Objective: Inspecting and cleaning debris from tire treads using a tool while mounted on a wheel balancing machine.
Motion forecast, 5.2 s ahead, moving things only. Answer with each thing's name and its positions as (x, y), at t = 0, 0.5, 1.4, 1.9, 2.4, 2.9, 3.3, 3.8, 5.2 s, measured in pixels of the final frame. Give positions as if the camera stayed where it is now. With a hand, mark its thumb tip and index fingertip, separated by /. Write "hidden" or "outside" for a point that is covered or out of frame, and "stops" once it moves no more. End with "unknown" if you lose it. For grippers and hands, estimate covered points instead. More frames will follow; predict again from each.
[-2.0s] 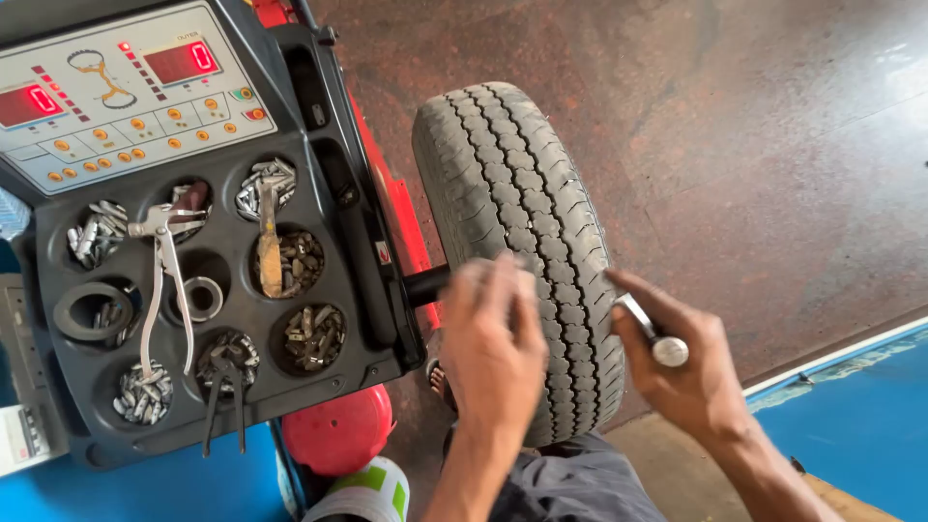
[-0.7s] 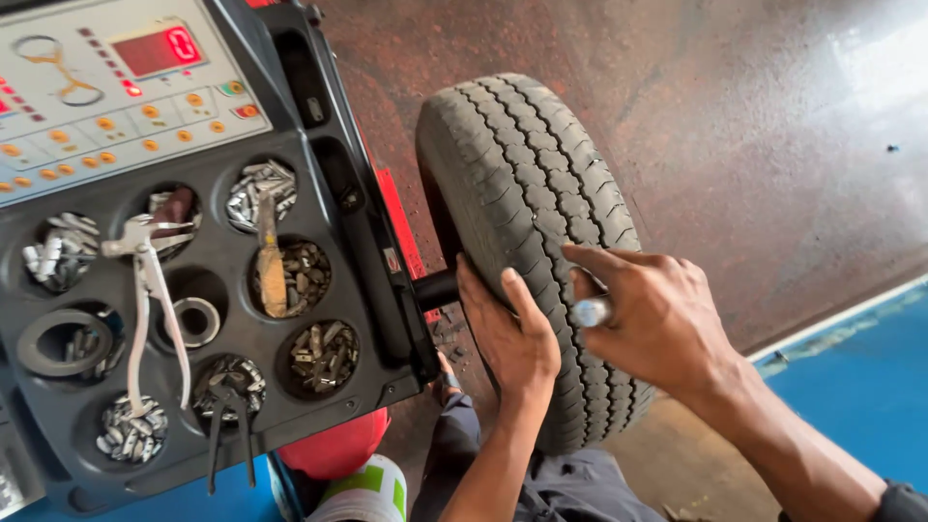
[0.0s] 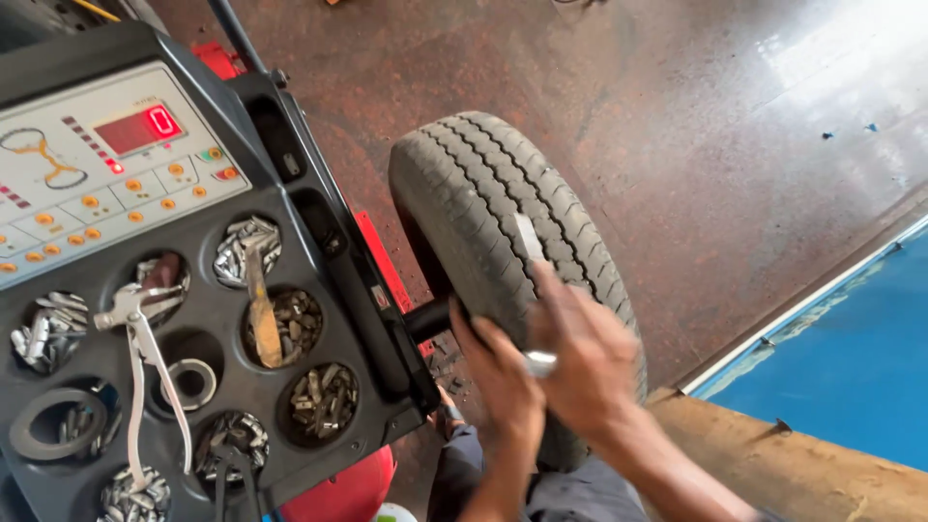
worn grey car tire: (515, 276) (508, 248) (513, 268) (523, 239) (520, 276) (547, 254) (536, 233) (533, 223) (545, 210)
metal pick tool with socket end: (538, 297) (558, 286) (584, 282) (555, 270) (628, 316) (664, 214) (660, 179) (643, 174) (694, 208)
left hand: (489, 320)/(462, 300) (530, 351)/(473, 324) (528, 357)/(477, 329) (539, 377)/(483, 342) (560, 367)/(522, 326) (537, 254)/(462, 240) (525, 262)/(454, 267) (509, 270)/(457, 272) (487, 198)/(449, 203)
right hand: (536, 310)/(549, 260) (570, 302)/(564, 248) (588, 290)/(589, 253) (554, 299)/(563, 258) (616, 327)/(625, 287) (667, 226)/(651, 217) (667, 187)/(640, 193) (650, 186)/(639, 194) (689, 225)/(664, 219)

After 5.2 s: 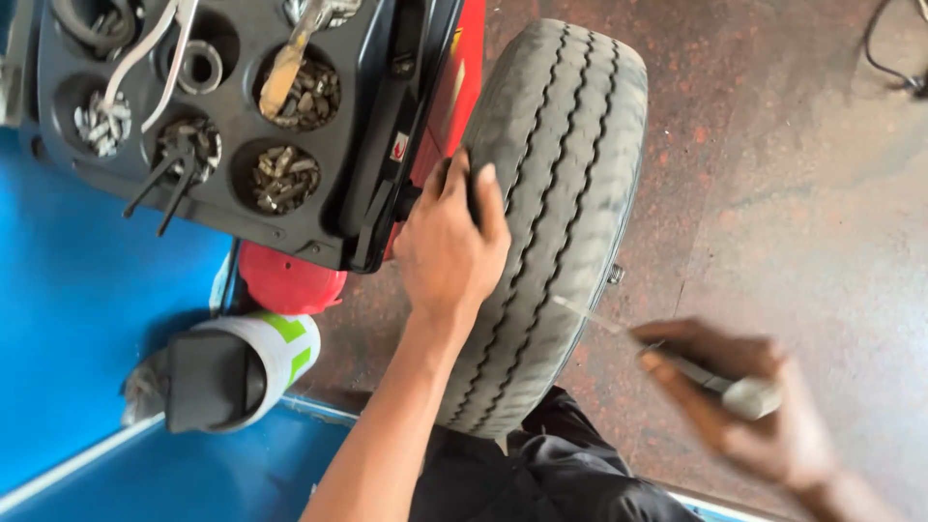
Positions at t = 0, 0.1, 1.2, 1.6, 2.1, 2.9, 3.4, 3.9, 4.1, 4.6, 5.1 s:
worn grey car tire: (534, 232) (532, 237) (477, 239) (466, 249) (462, 238) (447, 261) (478, 277) (458, 263) (459, 252) (449, 264) (459, 254)
metal pick tool with socket end: (670, 357) (605, 383) (520, 256) (505, 236) (526, 237) (487, 230) (604, 404) (445, 418) (433, 368) (448, 271) (513, 365)
left hand: (485, 173)/(461, 152) (505, 140)/(469, 125) (436, 177)/(420, 158) (428, 167)/(427, 151) (420, 192)/(413, 171) (414, 211)/(409, 174) (508, 109)/(478, 49) (451, 165)/(438, 114) (414, 226)/(406, 179) (381, 215)/(385, 184) (397, 271)/(392, 230)
right hand: (648, 365)/(637, 340) (589, 391)/(590, 359) (526, 245)/(532, 224) (496, 242)/(509, 222) (523, 248)/(527, 220) (479, 242)/(501, 221) (593, 396)/(610, 380) (434, 421)/(442, 390) (423, 375)/(435, 352) (449, 276)/(459, 256) (499, 372)/(510, 345)

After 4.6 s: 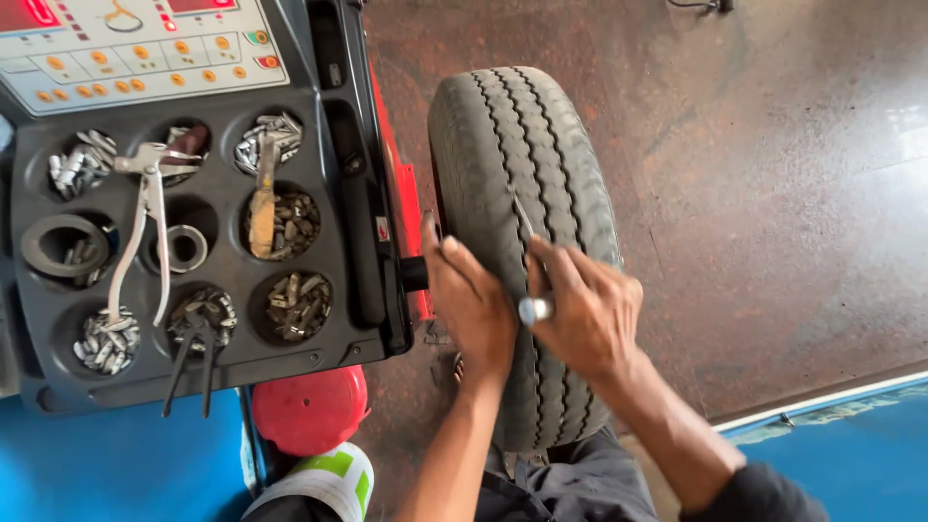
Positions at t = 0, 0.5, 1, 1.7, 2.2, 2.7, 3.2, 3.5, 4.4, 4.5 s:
worn grey car tire: (525, 254) (530, 240) (525, 232) (522, 212) (524, 215) (530, 220) (531, 227) (528, 227) (532, 200) (528, 216)
metal pick tool with socket end: (532, 258) (630, 309) (588, 309) (590, 224) (541, 265) (623, 292) (580, 270) (602, 234) (542, 222) (540, 215)
left hand: (449, 240)/(425, 216) (488, 281)/(450, 254) (484, 275)/(451, 252) (484, 266)/(449, 247) (462, 258)/(447, 236) (474, 226)/(447, 207) (474, 232)/(443, 203) (484, 223)/(445, 198) (465, 232)/(431, 202) (465, 231)/(435, 205)
right hand: (534, 263)/(537, 240) (621, 322)/(618, 294) (584, 318)/(577, 286) (602, 252)/(593, 229) (540, 273)/(544, 240) (609, 299)/(608, 275) (581, 271)/(586, 248) (589, 230)/(586, 199) (542, 237)/(554, 197) (541, 223)/(550, 196)

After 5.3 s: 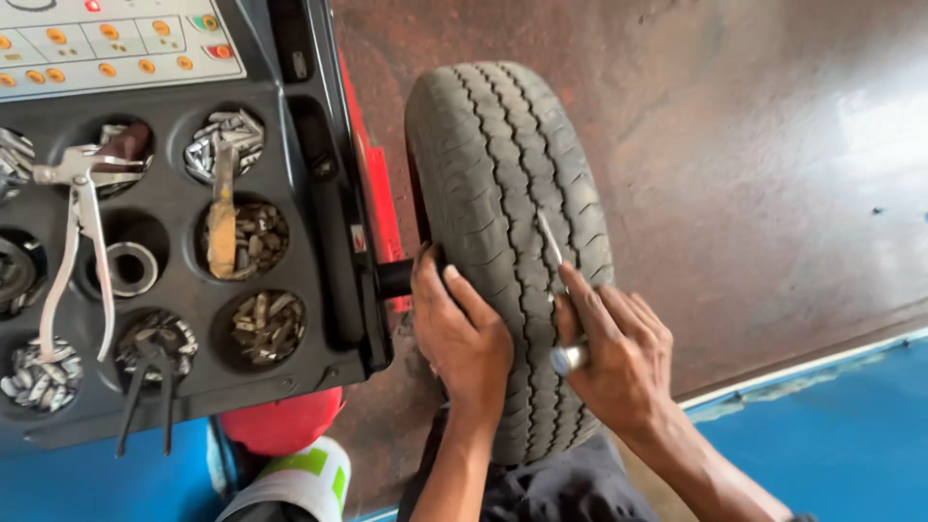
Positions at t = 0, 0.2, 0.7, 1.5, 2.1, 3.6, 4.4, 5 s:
worn grey car tire: (510, 257) (508, 254) (509, 257) (523, 270) (521, 242) (513, 250) (516, 229) (513, 247)
metal pick tool with socket end: (561, 290) (580, 286) (553, 254) (515, 217) (587, 207) (538, 229) (629, 256) (572, 282)
left hand: (453, 267)/(435, 246) (452, 263)/(429, 244) (450, 251)/(438, 243) (440, 264)/(421, 248) (491, 302)/(438, 276) (479, 331)/(448, 297) (485, 355)/(449, 316) (494, 376)/(450, 334)
right hand: (570, 297)/(570, 258) (577, 295)/(571, 261) (548, 265)/(558, 227) (520, 250)/(531, 196) (631, 239)/(584, 196) (541, 238)/(551, 205) (621, 265)/(610, 242) (566, 297)/(574, 262)

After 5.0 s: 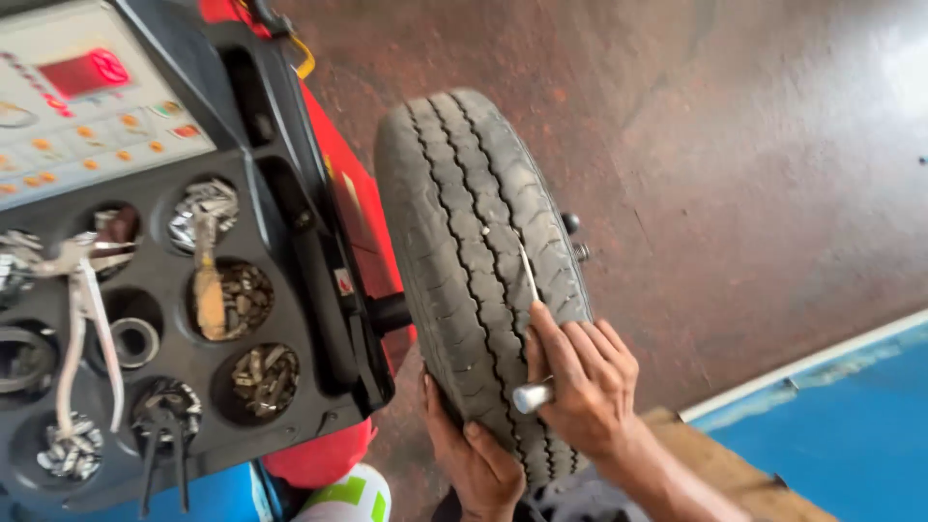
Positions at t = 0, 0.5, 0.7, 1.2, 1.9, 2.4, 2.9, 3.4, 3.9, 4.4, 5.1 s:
worn grey car tire: (486, 283) (484, 284) (481, 267) (511, 326) (502, 314) (485, 267) (490, 285) (495, 313) (484, 294) (474, 288) (447, 261)
metal pick tool with socket end: (536, 322) (581, 337) (550, 324) (551, 282) (625, 393) (601, 325) (541, 325) (537, 289) (529, 246) (537, 288) (540, 193)
left hand: (476, 418)/(433, 377) (491, 328)/(441, 293) (480, 332)/(440, 294) (494, 330)/(461, 290) (478, 336)/(411, 306) (470, 363)/(414, 333) (460, 358)/(416, 324) (450, 334)/(414, 307) (443, 328)/(410, 297) (442, 320)/(410, 293) (455, 311)/(425, 288)
right hand: (534, 336)/(535, 302) (572, 330)/(563, 298) (552, 325)/(546, 299) (553, 297)/(551, 265) (606, 393)/(605, 359) (600, 334)/(587, 315) (542, 331)/(543, 301) (536, 304)/(531, 267) (516, 236)/(508, 199) (536, 300)/(520, 282) (522, 217)/(527, 196)

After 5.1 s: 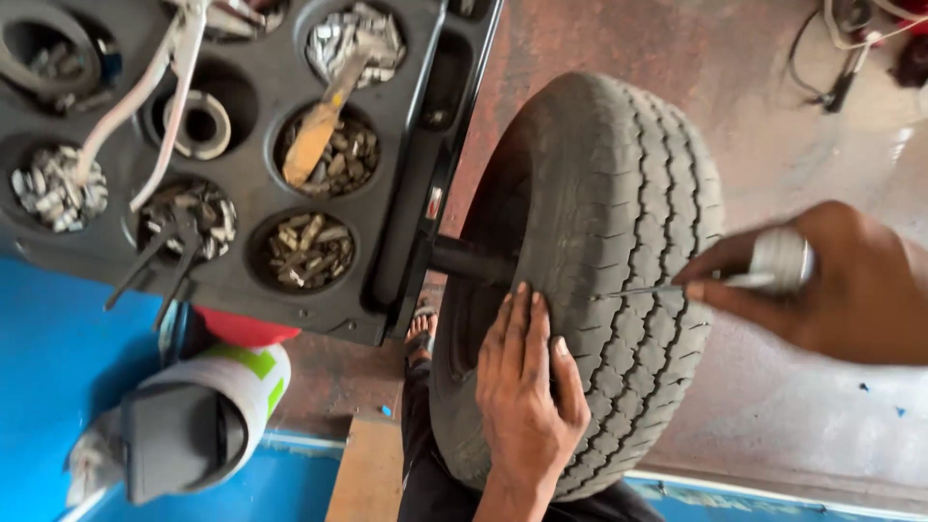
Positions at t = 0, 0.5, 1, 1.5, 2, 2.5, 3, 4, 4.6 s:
worn grey car tire: (576, 283) (583, 255) (623, 317) (620, 315) (617, 290) (636, 309) (643, 329) (588, 322) (575, 318)
metal pick tool with socket end: (718, 283) (701, 273) (844, 378) (794, 379) (740, 396) (794, 385) (774, 340) (695, 482) (670, 397)
left hand: (551, 335)/(533, 292) (544, 332)/(525, 289) (573, 362)/(531, 305) (568, 356)/(515, 306) (563, 351)/(514, 301) (567, 368)/(523, 325) (577, 391)/(536, 357) (538, 393)/(468, 332) (517, 375)/(468, 312)
right hand: (687, 296)/(690, 272) (686, 291)/(666, 285) (802, 358)/(771, 337) (775, 374)/(760, 358) (748, 402)/(729, 364) (778, 396)/(761, 368) (754, 344)/(735, 334) (680, 473)/(685, 429) (662, 414)/(680, 366)

